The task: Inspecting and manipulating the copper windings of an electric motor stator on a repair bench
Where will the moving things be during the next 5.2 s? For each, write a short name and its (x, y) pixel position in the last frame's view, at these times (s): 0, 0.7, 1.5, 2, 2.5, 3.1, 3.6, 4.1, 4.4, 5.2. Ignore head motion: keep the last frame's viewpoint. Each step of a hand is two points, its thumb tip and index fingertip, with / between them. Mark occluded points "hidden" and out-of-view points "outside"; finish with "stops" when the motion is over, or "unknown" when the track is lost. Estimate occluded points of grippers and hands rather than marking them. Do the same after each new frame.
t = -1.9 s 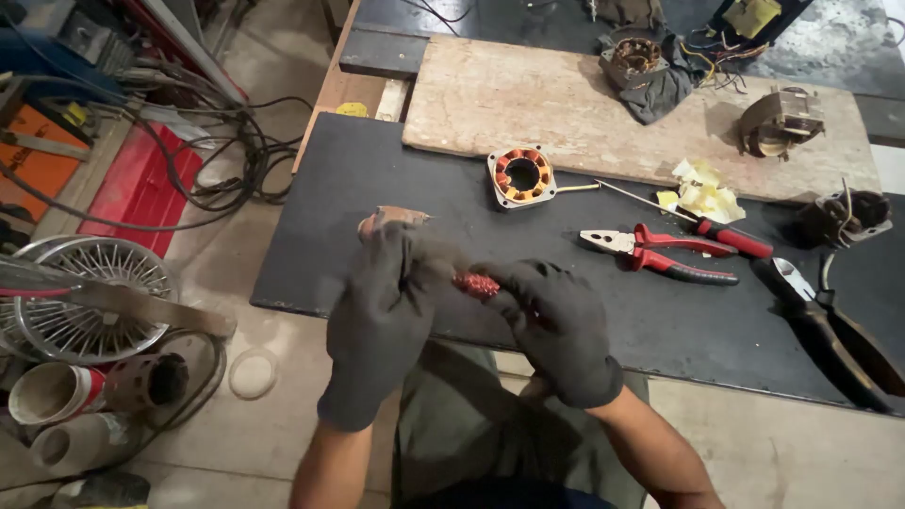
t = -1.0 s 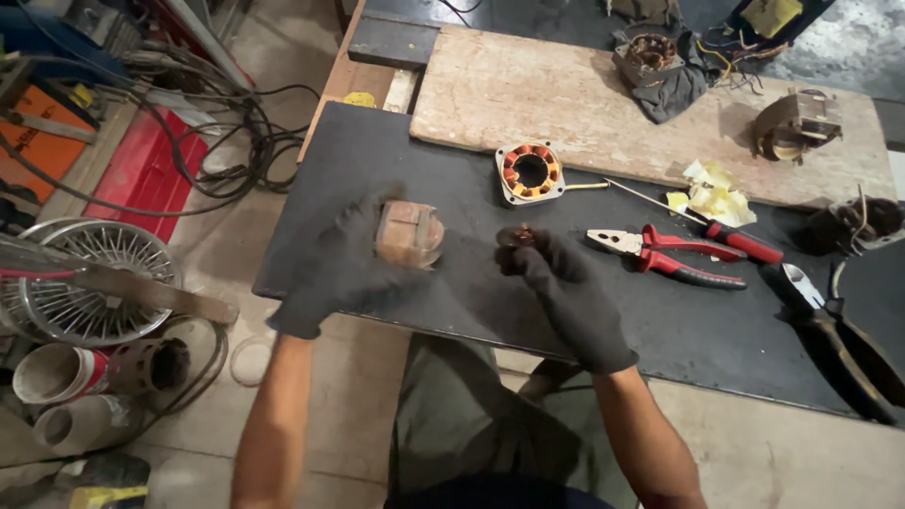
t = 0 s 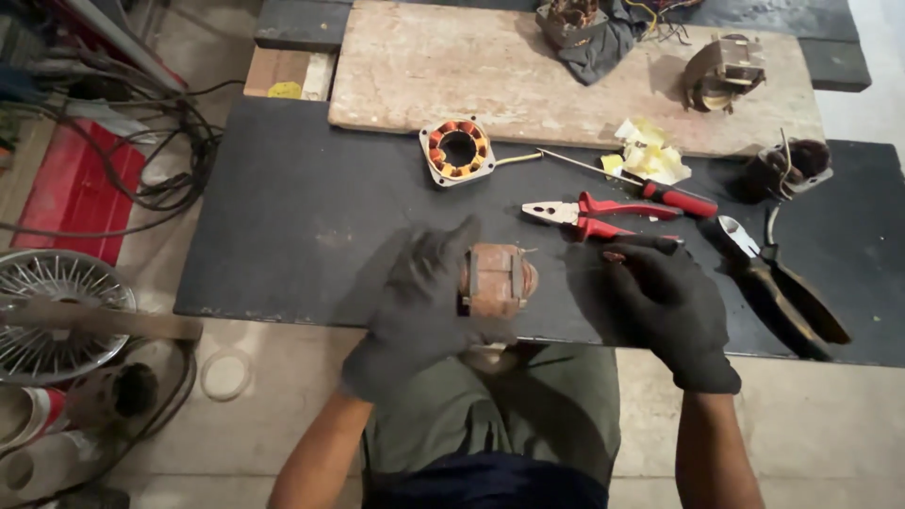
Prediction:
left hand: (452, 261)/(425, 234) (445, 254)/(434, 251) (442, 257)/(435, 258) (466, 273)/(467, 261) (441, 262)/(455, 244) (422, 255)/(420, 281) (413, 250)/(426, 231) (427, 266)/(437, 231) (426, 265)/(442, 265) (417, 257)/(431, 228)
right hand: (604, 268)/(611, 247) (554, 318)/(538, 247) (545, 322)/(558, 285) (550, 273)/(546, 237) (542, 299)/(548, 259) (586, 278)/(607, 233) (549, 332)/(567, 259) (549, 291)/(568, 235) (522, 308)/(528, 241) (531, 295)/(514, 268)

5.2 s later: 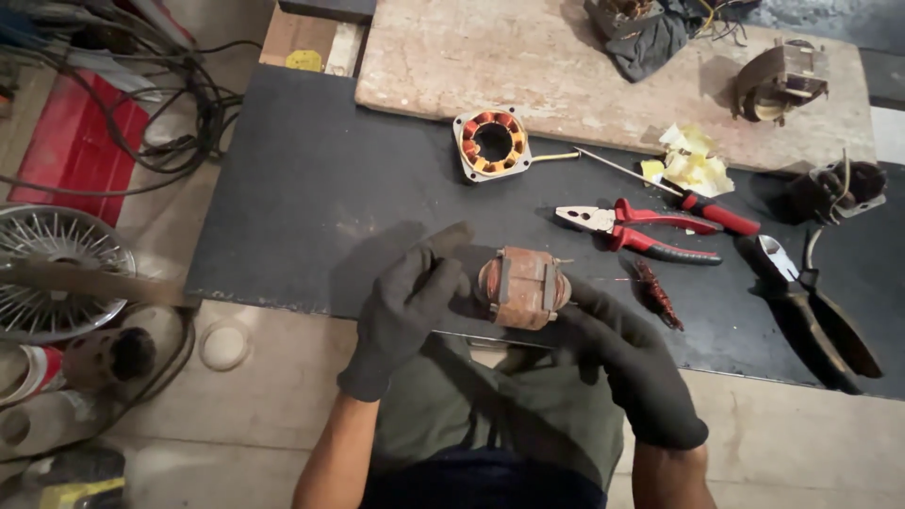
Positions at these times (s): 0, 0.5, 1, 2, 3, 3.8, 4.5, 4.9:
left hand: (451, 264)/(465, 232) (486, 286)/(489, 249) (469, 279)/(478, 284) (494, 271)/(498, 243) (467, 289)/(460, 298) (490, 277)/(495, 267) (511, 268)/(493, 261) (513, 279)/(505, 271)
right hand: (569, 313)/(549, 280) (574, 319)/(563, 285) (583, 327)/(571, 266) (601, 323)/(602, 276) (543, 320)/(571, 267) (603, 297)/(627, 253) (598, 297)/(612, 261) (584, 325)/(596, 286)

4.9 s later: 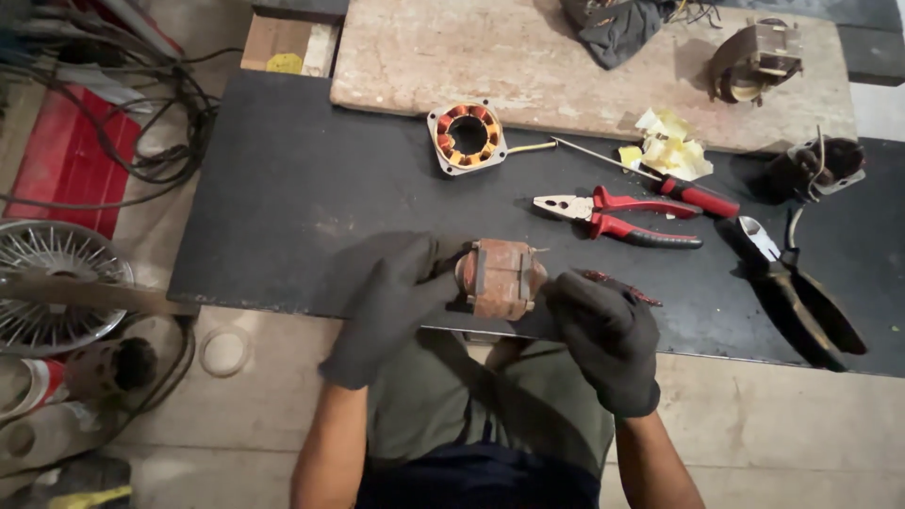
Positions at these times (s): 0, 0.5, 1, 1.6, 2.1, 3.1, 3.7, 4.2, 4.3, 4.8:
left hand: (486, 270)/(479, 262) (446, 280)/(449, 271) (474, 283)/(464, 256) (439, 267)/(435, 245) (472, 277)/(477, 266) (435, 263)/(431, 239) (473, 280)/(476, 280) (442, 274)/(439, 270) (471, 275)/(467, 266) (455, 266)/(455, 250)
right hand: (561, 314)/(570, 274) (561, 299)/(569, 265) (549, 310)/(557, 255) (548, 310)/(551, 248) (559, 308)/(584, 258) (567, 308)/(568, 255) (561, 313)/(570, 252) (563, 302)/(564, 251) (545, 314)/(541, 260) (592, 295)/(597, 247)

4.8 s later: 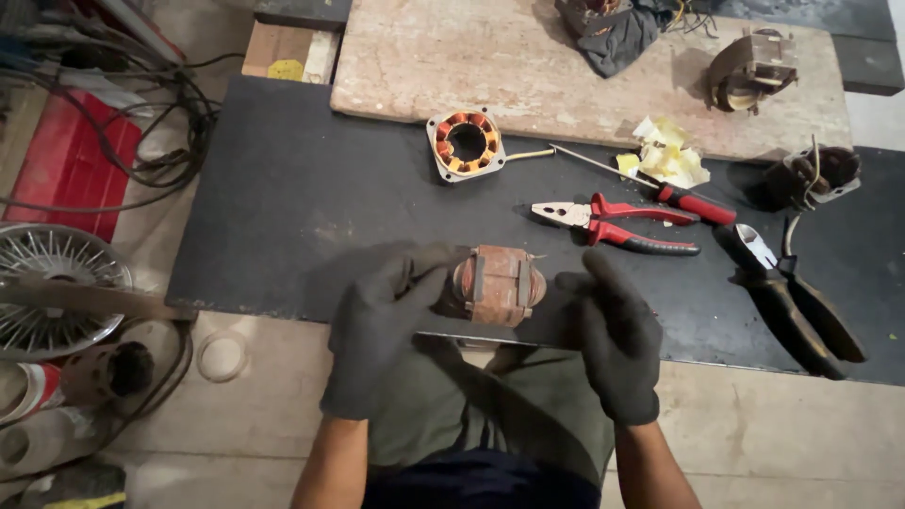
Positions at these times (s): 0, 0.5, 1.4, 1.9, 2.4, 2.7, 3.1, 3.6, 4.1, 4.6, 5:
left hand: (453, 271)/(453, 255) (457, 258)/(466, 258) (438, 270)/(437, 248) (477, 275)/(486, 249) (440, 269)/(451, 259) (462, 286)/(467, 255) (442, 271)/(457, 252) (449, 269)/(451, 252) (423, 261)/(439, 252) (460, 271)/(459, 244) (431, 254)/(430, 233)
right hand: (590, 301)/(595, 253) (575, 305)/(576, 262) (542, 296)/(553, 263) (571, 296)/(581, 265) (568, 295)/(576, 266) (566, 299)/(572, 271) stops

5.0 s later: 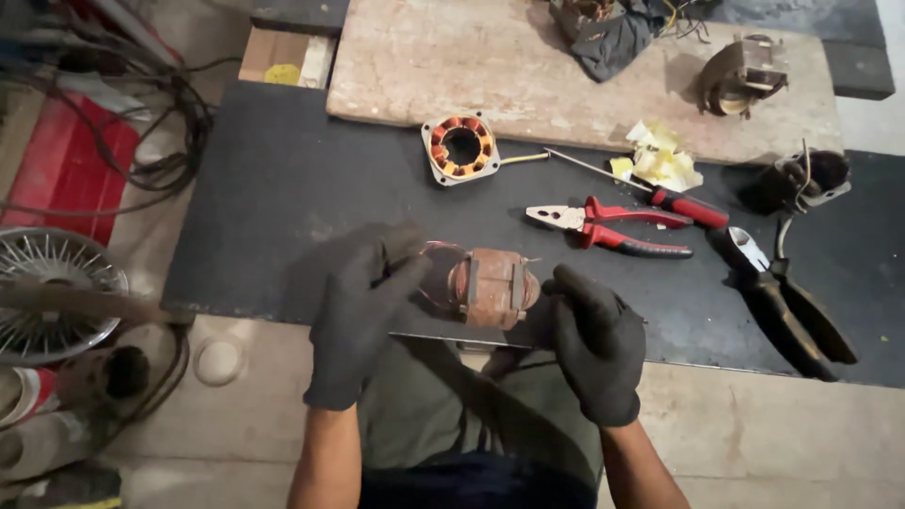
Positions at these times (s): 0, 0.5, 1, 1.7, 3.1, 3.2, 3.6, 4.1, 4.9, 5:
left hand: (424, 256)/(424, 235) (426, 257)/(418, 231) (426, 264)/(416, 240) (469, 329)/(467, 232) (459, 326)/(465, 240) (466, 325)/(467, 240) (419, 308)/(458, 254) (427, 308)/(457, 266) (429, 265)/(438, 257) (426, 274)/(427, 274)
right hand: (560, 302)/(562, 275) (561, 294)/(565, 271) (561, 299)/(564, 274) (586, 293)/(601, 269) (593, 314)/(589, 264) (591, 309)/(590, 262) (598, 317)/(589, 268) (595, 314)/(589, 266) (595, 307)/(612, 260) (602, 313)/(624, 258)

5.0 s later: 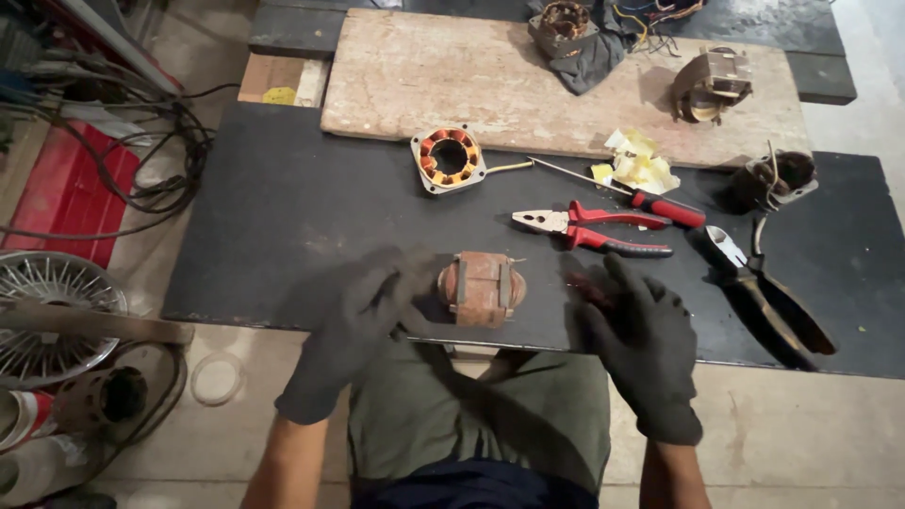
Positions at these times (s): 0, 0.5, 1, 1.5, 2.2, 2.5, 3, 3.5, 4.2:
small bundle of copper wire: (591, 290) (639, 291) (608, 290) (615, 295) (603, 290) (591, 293) (579, 293) (612, 290) (641, 284)
left hand: (420, 272)/(421, 273) (445, 291)/(444, 255) (426, 288)/(438, 263) (441, 292)/(437, 270) (439, 290)/(444, 284) (444, 299)/(446, 285) (465, 280)/(445, 279) (448, 288)/(442, 287) (444, 298)/(467, 270)
right hand: (591, 310)/(609, 257) (656, 304)/(670, 262) (617, 319)/(628, 267) (626, 319)/(626, 270) (611, 309)/(624, 266) (599, 315)/(607, 269) (590, 324)/(595, 275) (621, 309)/(628, 263) (643, 294)/(658, 265)

